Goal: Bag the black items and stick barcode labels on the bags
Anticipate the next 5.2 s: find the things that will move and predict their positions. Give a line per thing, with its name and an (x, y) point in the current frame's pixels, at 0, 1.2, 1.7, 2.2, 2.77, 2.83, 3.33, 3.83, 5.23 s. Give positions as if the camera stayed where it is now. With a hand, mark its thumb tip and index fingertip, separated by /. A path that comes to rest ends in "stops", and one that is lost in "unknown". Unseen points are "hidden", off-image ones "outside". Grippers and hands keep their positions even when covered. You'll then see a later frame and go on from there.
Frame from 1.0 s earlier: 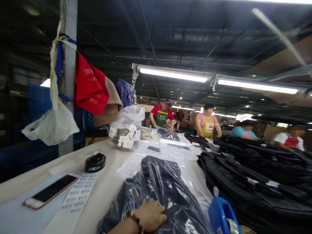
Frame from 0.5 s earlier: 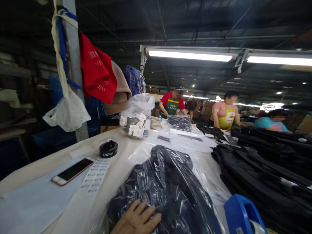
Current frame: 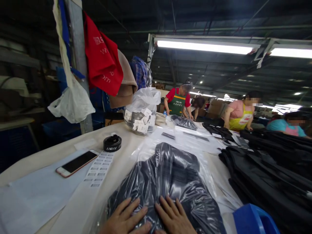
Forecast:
black backpack in clear plastic bag: (165, 192) hidden (156, 188) (156, 202) (157, 204) (156, 202) (160, 187) (159, 190) (158, 176)

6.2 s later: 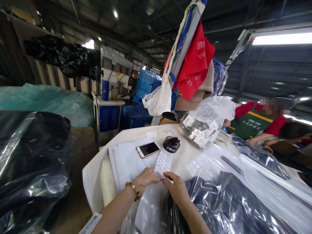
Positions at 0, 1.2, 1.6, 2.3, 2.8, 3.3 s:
white barcode sticker: hidden (208, 219) outside (268, 216) (278, 227) (265, 222)
left hand: (162, 182)/(165, 178) (163, 186)/(161, 174) outside (284, 217)/(259, 209) outside/(279, 225) (272, 230)/(264, 219)
right hand: (165, 180)/(163, 174) (219, 227)/(226, 214) outside outside/(246, 221) outside/(225, 215) outside/(221, 211)

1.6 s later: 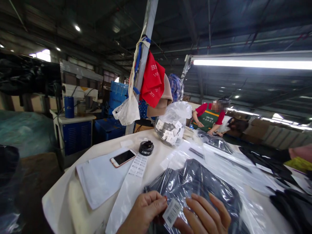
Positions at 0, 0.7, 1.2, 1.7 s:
white barcode sticker: (172, 213) (194, 174) (214, 184) (210, 185)
left hand: (169, 198)/(163, 211) (199, 170)/(192, 173) (219, 189)/(214, 182) (214, 188)/(210, 183)
right hand: (177, 218)/(182, 213) (197, 203)/(192, 186) (190, 209)/(184, 189) (188, 207)/(183, 189)

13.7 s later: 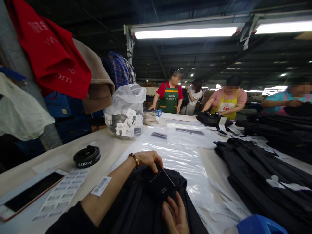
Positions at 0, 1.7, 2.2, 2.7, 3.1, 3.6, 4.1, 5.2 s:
black backpack with hang tag: (146, 208) (149, 200) (151, 186) (148, 187) (145, 195) (143, 181) (142, 178) (143, 184)
clear plastic bag: (171, 166) (171, 166) (171, 166) (171, 166) (171, 166) (171, 166) (145, 143) (134, 140)
left hand: (156, 174)/(162, 170) (158, 175)/(162, 172) (157, 175)/(164, 173) (165, 174)/(160, 169) (166, 175)/(161, 169) (165, 174)/(160, 171) (164, 173)/(159, 171) (162, 168)/(162, 162)

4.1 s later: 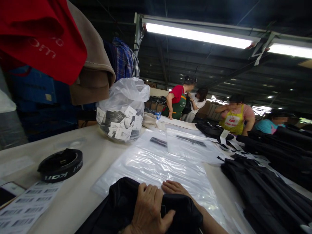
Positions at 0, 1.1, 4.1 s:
black backpack with hang tag: (139, 213) (138, 218) outside
clear plastic bag: (158, 170) (156, 171) outside
left hand: (172, 206)/(164, 202) (166, 194)/(165, 183) outside
right hand: (167, 200)/(161, 188) (168, 173)/(170, 181) outside

